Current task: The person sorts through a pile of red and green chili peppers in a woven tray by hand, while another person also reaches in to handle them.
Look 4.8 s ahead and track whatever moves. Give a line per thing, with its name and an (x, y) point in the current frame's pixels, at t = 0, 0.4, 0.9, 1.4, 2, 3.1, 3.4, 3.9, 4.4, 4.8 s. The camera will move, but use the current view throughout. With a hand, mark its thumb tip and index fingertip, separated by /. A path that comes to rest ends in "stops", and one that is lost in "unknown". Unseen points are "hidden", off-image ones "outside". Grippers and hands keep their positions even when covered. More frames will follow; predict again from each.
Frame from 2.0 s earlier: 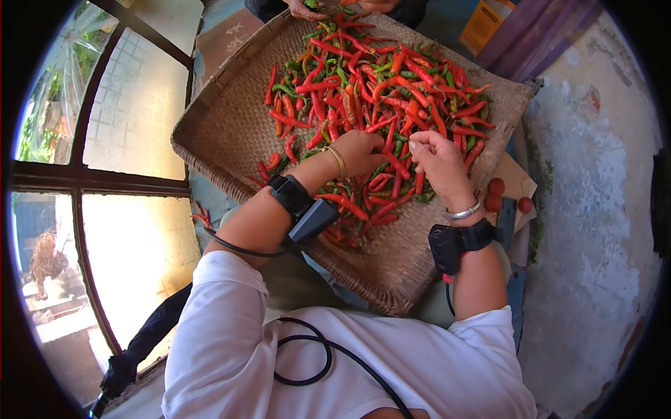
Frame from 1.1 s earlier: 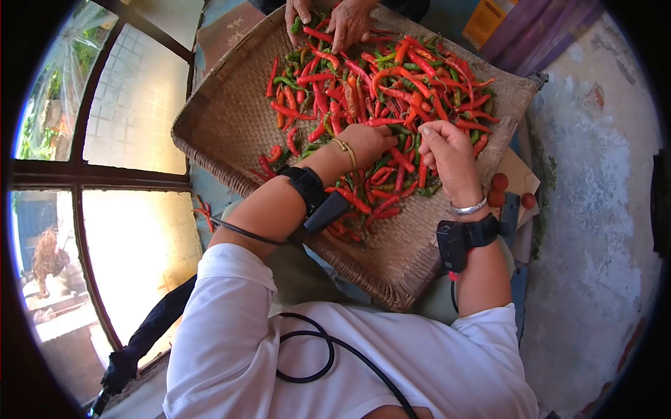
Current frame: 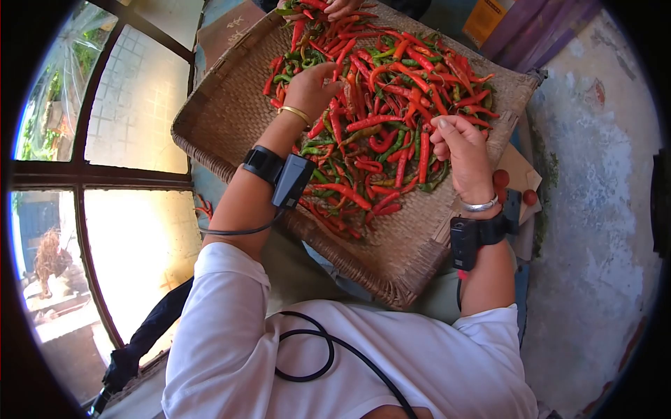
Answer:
long red chili pepper: (369, 123) (388, 129) (414, 138) hidden hidden hidden hidden hidden hidden hidden
left hand: (342, 83)/(334, 67) (371, 137)/(364, 126) (399, 165)/(395, 161) (370, 132)/(368, 120) (377, 164)/(374, 159) (369, 150)/(371, 139) (384, 145)/(384, 156) (346, 69)/(347, 65) (363, 158)/(367, 151) (367, 147)/(370, 146)
right hand: (443, 120)/(433, 123) (435, 124)/(426, 125) (412, 132)/(407, 138) (429, 122)/(418, 125) (414, 130)/(409, 133) (421, 127)/(413, 126) (401, 143)/(392, 140) (395, 150)/(394, 155) (386, 160)/(386, 160) (389, 154)/(390, 148)

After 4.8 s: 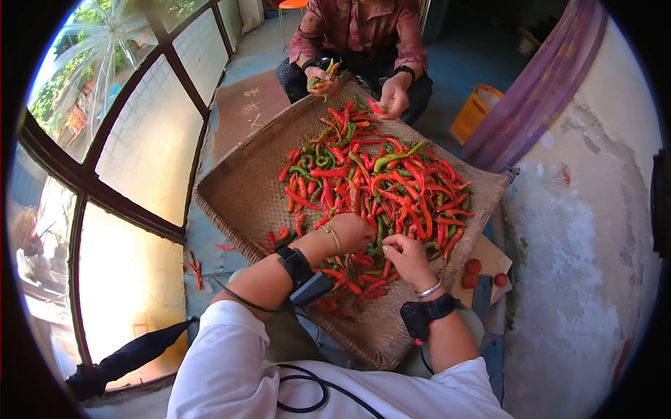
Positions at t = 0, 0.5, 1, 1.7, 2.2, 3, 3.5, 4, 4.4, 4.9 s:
curved green chili pepper: hidden hidden hidden hidden hidden (361, 208) (361, 208) (361, 208) (361, 208) (381, 211)
left hand: (366, 242)/(367, 241) (388, 240)/(388, 224) (373, 238)/(372, 237) (345, 269)/(345, 263) (376, 259)/(371, 250) (364, 267)/(366, 261) (346, 283)/(351, 275) (375, 263)/(368, 263) (356, 176)/(357, 165) (365, 219)/(371, 211)
right hand: (384, 249)/(384, 244) (379, 243)/(378, 241) (411, 226)/(400, 226) (403, 235)/(394, 235) (376, 253)/(382, 242) (415, 230)/(408, 228) (404, 238)/(400, 237) (393, 241)/(391, 243) (411, 228)/(405, 230) (401, 235)/(401, 230)

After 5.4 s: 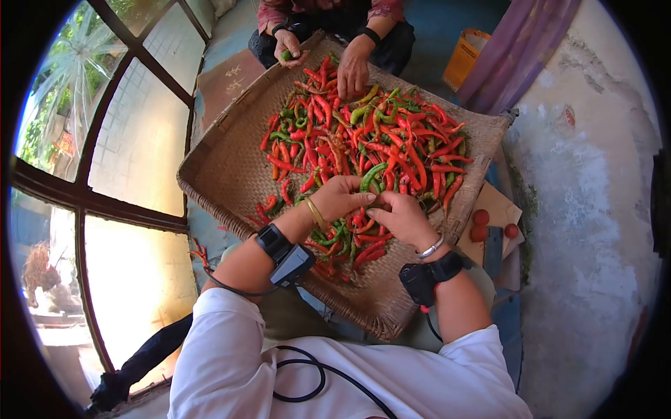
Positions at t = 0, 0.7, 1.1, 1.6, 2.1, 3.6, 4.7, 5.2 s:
left hand: (373, 193)/(375, 195) (365, 174)/(370, 158) (381, 172)/(386, 155) (408, 160)/(418, 136) (366, 183)/(377, 172) (320, 111)/(318, 103) (347, 180)/(342, 189) (369, 194)/(370, 180)
right hand: (370, 212)/(375, 208) (391, 188)/(390, 184) (425, 165)/(423, 159) (442, 154)/(436, 150) (430, 157)/(423, 155) (419, 162)/(415, 154) (415, 162)/(405, 160) (428, 171)/(419, 169)

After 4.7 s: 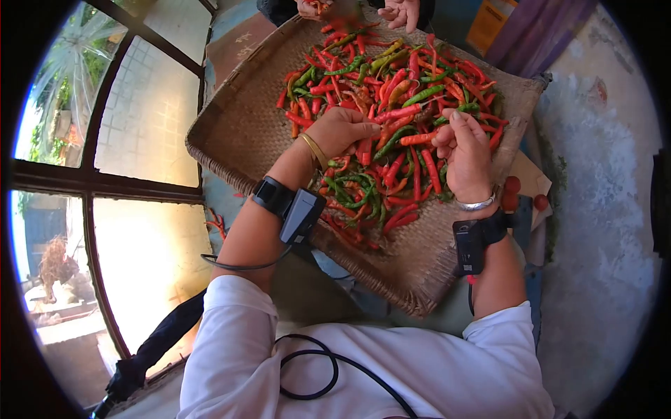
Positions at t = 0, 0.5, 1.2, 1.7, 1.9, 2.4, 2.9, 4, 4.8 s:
left hand: (379, 133)/(373, 144) (401, 151)/(402, 136) (406, 164)/(397, 161) (414, 174)/(414, 173) (409, 153)/(412, 154) (402, 156)/(410, 137) (401, 180)/(410, 175) (359, 90)/(352, 69) (396, 159)/(397, 147)
right hand: (458, 114)/(445, 113) (473, 125)/(462, 123) (408, 170)/(409, 159) (439, 126)/(436, 130) (448, 117)/(441, 118) (446, 125)/(438, 121) (425, 132)/(419, 127) (416, 147)/(417, 137) (407, 161)/(408, 145)

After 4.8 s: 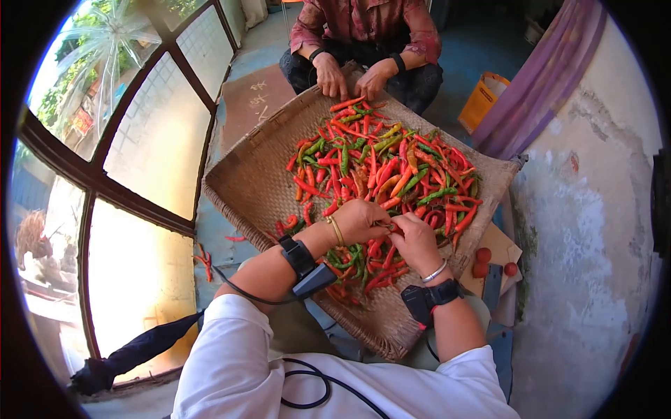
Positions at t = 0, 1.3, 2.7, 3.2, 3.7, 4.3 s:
left hand: (384, 232)/(386, 222) (372, 232)/(365, 225) (374, 214)/(363, 211) (384, 244)/(379, 243) (368, 199)/(369, 194) (368, 228)/(372, 223)
right hand: (393, 233)/(394, 221) (423, 209)/(418, 205) (395, 227)/(398, 223) (407, 204)/(400, 212) (420, 203)/(412, 203) (402, 220)/(402, 213)

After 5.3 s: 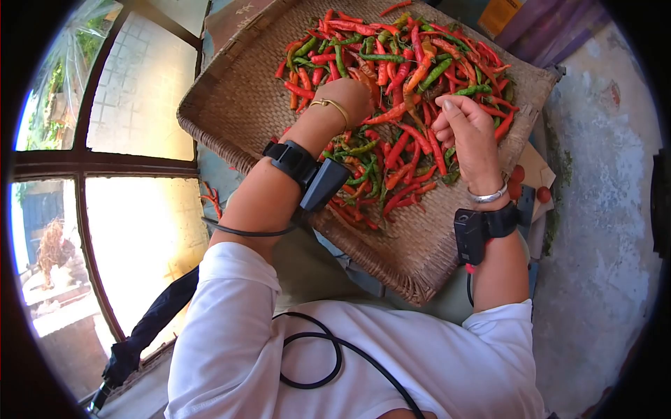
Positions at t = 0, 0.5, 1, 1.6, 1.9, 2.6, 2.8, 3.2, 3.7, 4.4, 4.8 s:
dark green chili pepper: hidden hidden hidden hidden hidden hidden hidden hidden hidden (410, 170) (416, 107)
left hand: (369, 111)/(355, 108) (368, 122)/(351, 123) (392, 153)/(385, 157) (378, 117)/(387, 109) (379, 116)/(383, 110) (413, 154)/(403, 148) (395, 97)/(394, 105) (420, 133)/(432, 114) (419, 164)/(438, 157) (402, 173)/(412, 166) (408, 90)/(410, 103)
right hand: (448, 101)/(437, 104) (430, 119)/(425, 119) (412, 120)/(412, 100) (443, 103)/(436, 96) (444, 110)/(437, 104) (429, 109)/(424, 113) (460, 98)/(452, 93) (473, 97)/(464, 93) (474, 95)/(465, 92) (474, 91)/(465, 91) (423, 119)/(419, 116)

